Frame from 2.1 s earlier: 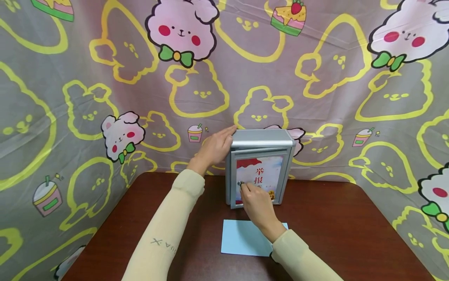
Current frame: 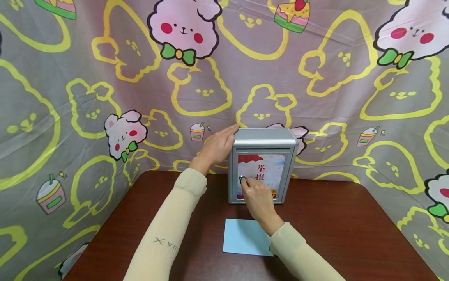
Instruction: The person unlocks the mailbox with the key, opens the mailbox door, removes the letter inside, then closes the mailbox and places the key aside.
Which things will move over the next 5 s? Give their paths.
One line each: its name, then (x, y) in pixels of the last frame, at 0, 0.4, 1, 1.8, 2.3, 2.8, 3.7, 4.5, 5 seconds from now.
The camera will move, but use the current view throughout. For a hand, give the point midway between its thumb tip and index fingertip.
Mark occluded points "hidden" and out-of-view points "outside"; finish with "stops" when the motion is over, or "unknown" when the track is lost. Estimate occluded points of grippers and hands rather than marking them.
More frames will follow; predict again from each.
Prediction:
small dark key: (243, 179) (243, 178) (243, 178) (242, 179) (243, 179) (244, 179) (243, 179) (244, 187) (252, 191)
right hand: (243, 182) (243, 182) (243, 183) (243, 182) (241, 183) (242, 183) (242, 183) (244, 189) (252, 192)

